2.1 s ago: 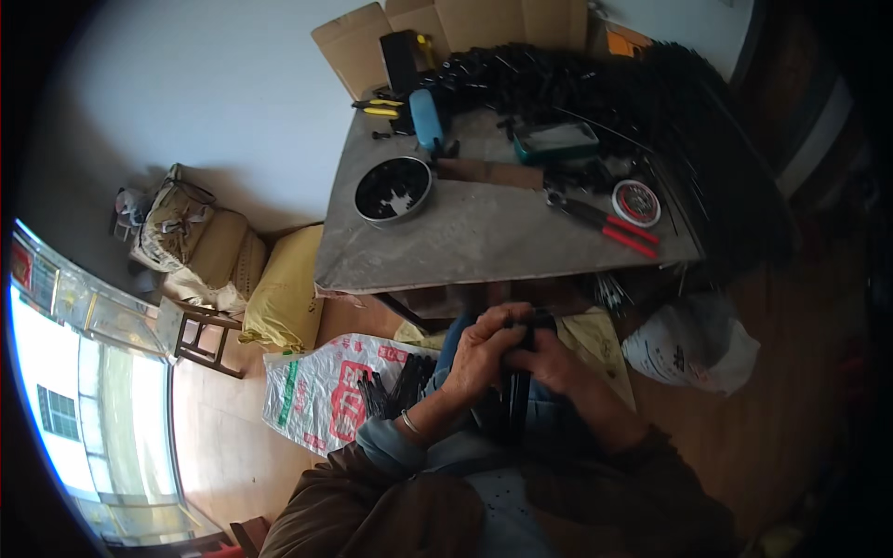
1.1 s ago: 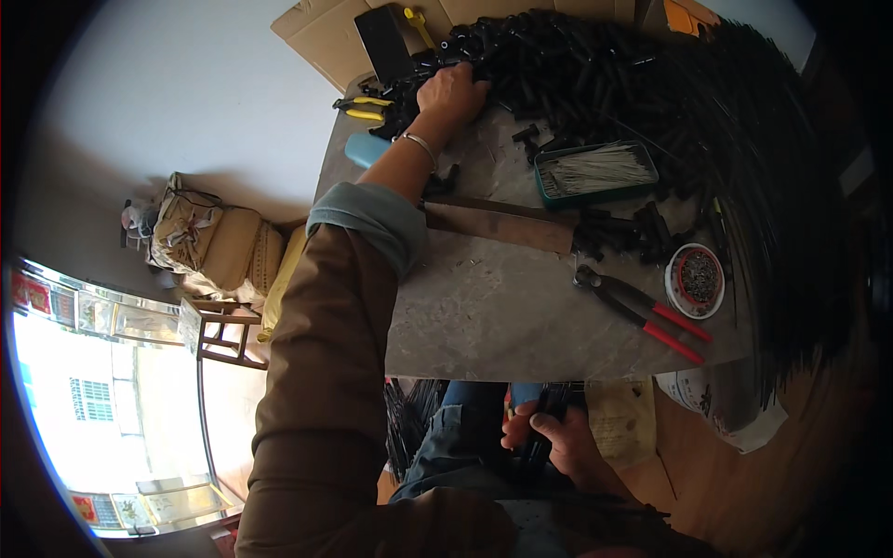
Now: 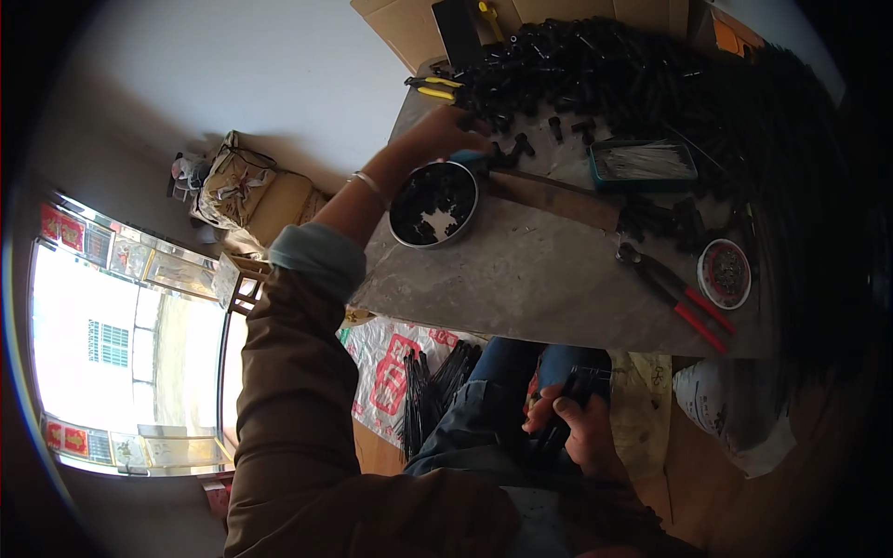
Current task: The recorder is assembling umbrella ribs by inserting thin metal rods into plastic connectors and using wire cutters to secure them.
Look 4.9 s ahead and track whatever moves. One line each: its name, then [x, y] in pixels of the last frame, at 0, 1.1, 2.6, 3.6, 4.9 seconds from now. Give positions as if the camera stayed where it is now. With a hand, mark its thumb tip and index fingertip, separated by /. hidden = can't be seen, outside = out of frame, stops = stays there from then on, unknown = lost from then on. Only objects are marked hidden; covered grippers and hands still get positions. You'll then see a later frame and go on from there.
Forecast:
bundle of black umbrella ribs: [561, 416] [561, 425] [492, 454] stops
left hand: [483, 147]/[483, 139] [578, 162]/[568, 146] [490, 364]/[502, 345] [486, 371]/[499, 361] [484, 370]/[498, 363]
right hand: [559, 400]/[545, 392] [576, 398]/[563, 396] [493, 421]/[490, 415] [504, 423]/[498, 416] [495, 423]/[492, 418]

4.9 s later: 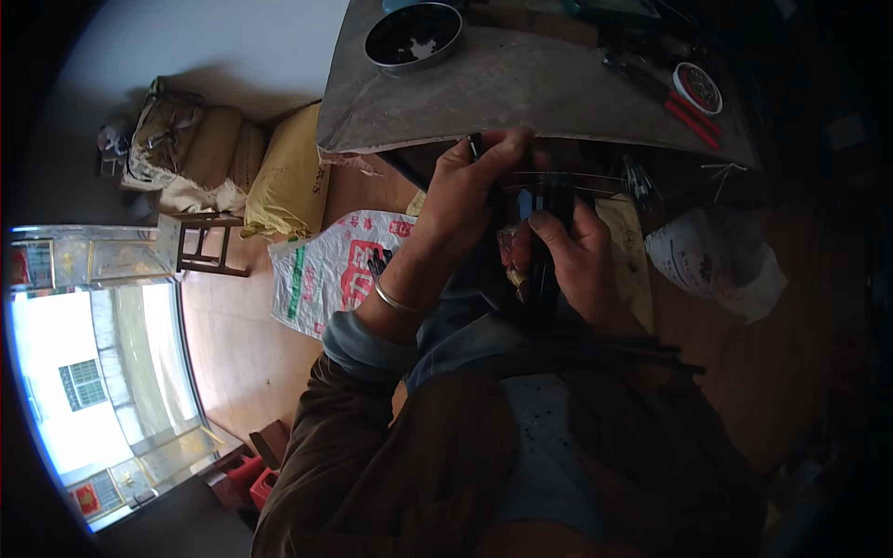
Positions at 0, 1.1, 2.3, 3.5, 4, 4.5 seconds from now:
black plastic umbrella runner: [479, 148] [493, 187] [468, 110] [531, 118] [530, 124] [530, 132]
left hand: [518, 144]/[528, 142] [526, 191]/[526, 178] [462, 97]/[500, 90] [535, 132]/[548, 113] [530, 138]/[553, 121] [518, 133]/[551, 129]
right hand: [539, 212]/[529, 215] [530, 219]/[524, 229] [529, 207]/[533, 172] [535, 202]/[531, 195] [533, 201]/[531, 195] [533, 203]/[531, 207]

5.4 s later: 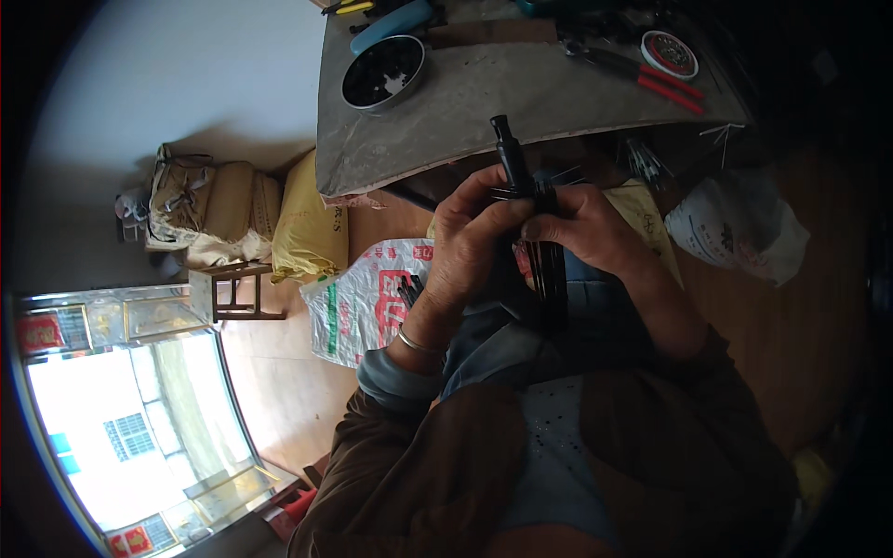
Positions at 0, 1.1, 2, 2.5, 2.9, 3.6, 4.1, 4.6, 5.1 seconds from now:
bundle of black umbrella ribs: [547, 258] [549, 254] [509, 223] [503, 241] [496, 237] [505, 234] [508, 242] [506, 235] [504, 230]
black plastic umbrella runner: [509, 151] [517, 146] [502, 120] [498, 136] [472, 136] [490, 141] [488, 145] [490, 138] [489, 134]
left hand: [521, 207]/[521, 177] [510, 198]/[505, 155] [512, 161]/[505, 143] [509, 188]/[498, 160] [504, 176]/[498, 159] [512, 184]/[508, 170] [507, 188]/[505, 171] [483, 166]/[508, 160] [487, 164]/[505, 162]
right hand: [524, 229]/[520, 220] [529, 215]/[514, 207] [514, 181]/[520, 170] [511, 197]/[521, 213] [495, 206]/[511, 216] [509, 204]/[523, 219] [509, 210]/[515, 199] [510, 205]/[516, 191] [508, 197]/[518, 180]

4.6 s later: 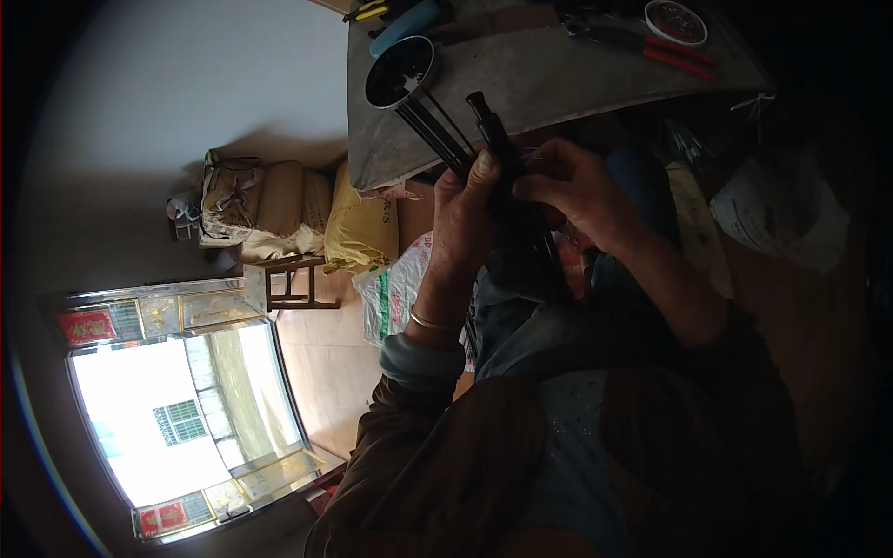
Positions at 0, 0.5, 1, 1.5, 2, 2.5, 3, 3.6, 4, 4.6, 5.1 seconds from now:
left hand: [482, 152]/[511, 143] [486, 150]/[510, 146] [501, 155]/[501, 141] [497, 160]/[511, 149] [497, 147]/[516, 142] [503, 152]/[513, 143] [493, 155]/[509, 147] [490, 161]/[509, 151] [483, 164]/[510, 150] [484, 168]/[515, 153] [486, 157]/[519, 153]
right hand: [516, 187]/[525, 174] [516, 180]/[527, 163] [521, 183]/[525, 183] [519, 183]/[525, 189] [527, 177]/[527, 181] [527, 173]/[528, 180] [522, 178]/[527, 187] [518, 182]/[528, 191] [516, 181]/[533, 193] [517, 184]/[520, 172] [521, 175]/[511, 149]

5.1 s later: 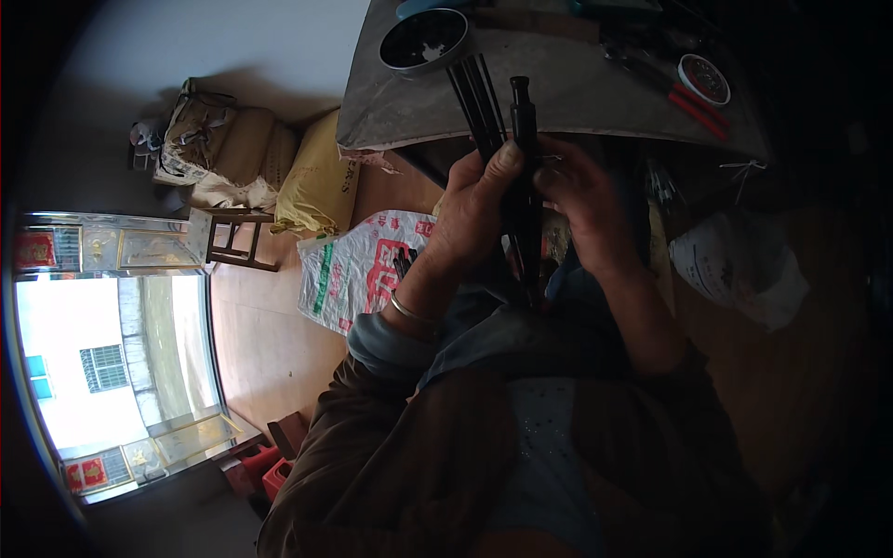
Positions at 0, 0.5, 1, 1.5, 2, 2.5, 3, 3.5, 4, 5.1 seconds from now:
bundle of black umbrella ribs: [516, 206] [519, 208] [517, 206] [515, 206] [516, 206] [517, 213] [523, 216] [527, 214] [535, 216] [524, 198]
black plastic umbrella runner: [523, 112] [522, 113] [520, 112] [517, 112] [521, 111] [525, 117] [533, 122] [539, 120] [550, 124] [522, 110]
left hand: [512, 144]/[539, 150] [512, 147]/[539, 149] [509, 143]/[541, 151] [508, 144]/[532, 144] [509, 145]/[537, 142] [515, 157]/[538, 149] [520, 161]/[541, 153] [521, 153]/[551, 160] [534, 162]/[565, 169] [518, 144]/[538, 131]
right hand: [537, 172]/[529, 144] [537, 170]/[528, 148] [564, 146]/[539, 142] [536, 177]/[534, 180] [538, 177]/[531, 183] [539, 180]/[533, 187] [545, 174]/[534, 151] [549, 186]/[542, 153] [552, 193]/[543, 158] [568, 159]/[569, 152]

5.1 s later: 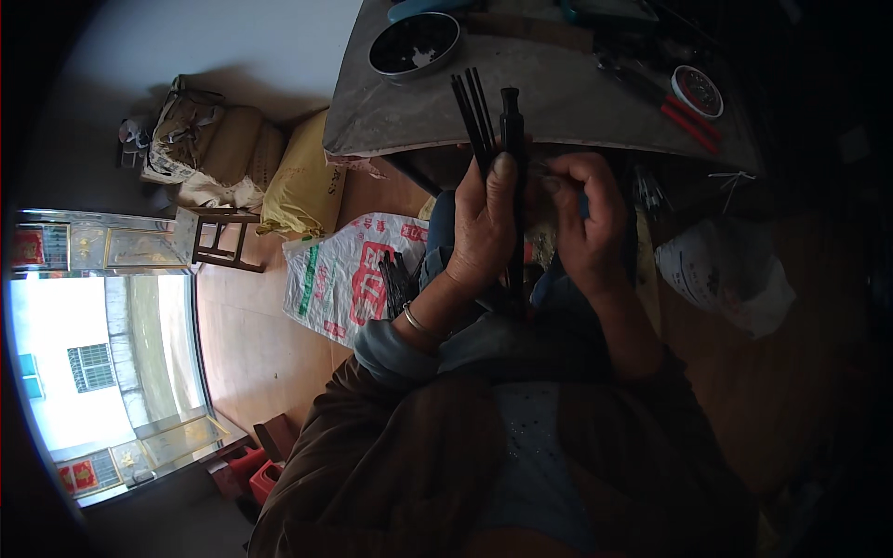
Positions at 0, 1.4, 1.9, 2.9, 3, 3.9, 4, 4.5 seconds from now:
bundle of black umbrella ribs: [511, 212] [494, 201] [492, 208] [492, 222] [494, 223] [480, 212] [499, 223] [495, 207]
black plastic umbrella runner: [512, 123] [488, 128] [489, 126] [483, 135] [484, 136] [472, 129] [492, 135] [491, 121]
red-handled wire cutters: [663, 102] [663, 102] [636, 101] [646, 104] [646, 104] [639, 97] [649, 107] [673, 114]
left hand: [506, 158]/[527, 144] [487, 153]/[513, 163] [481, 157]/[513, 169] [480, 170]/[506, 162] [481, 174]/[506, 164] [462, 155]/[501, 162] [493, 167]/[521, 165] [488, 152]/[511, 164]
right hand: [557, 173]/[558, 167] [671, 136]/[681, 135] [647, 118]/[660, 117] [508, 209]/[511, 184] [509, 208]/[511, 187] [648, 131]/[654, 130] [672, 128]/[686, 128] [659, 131]/[665, 136]

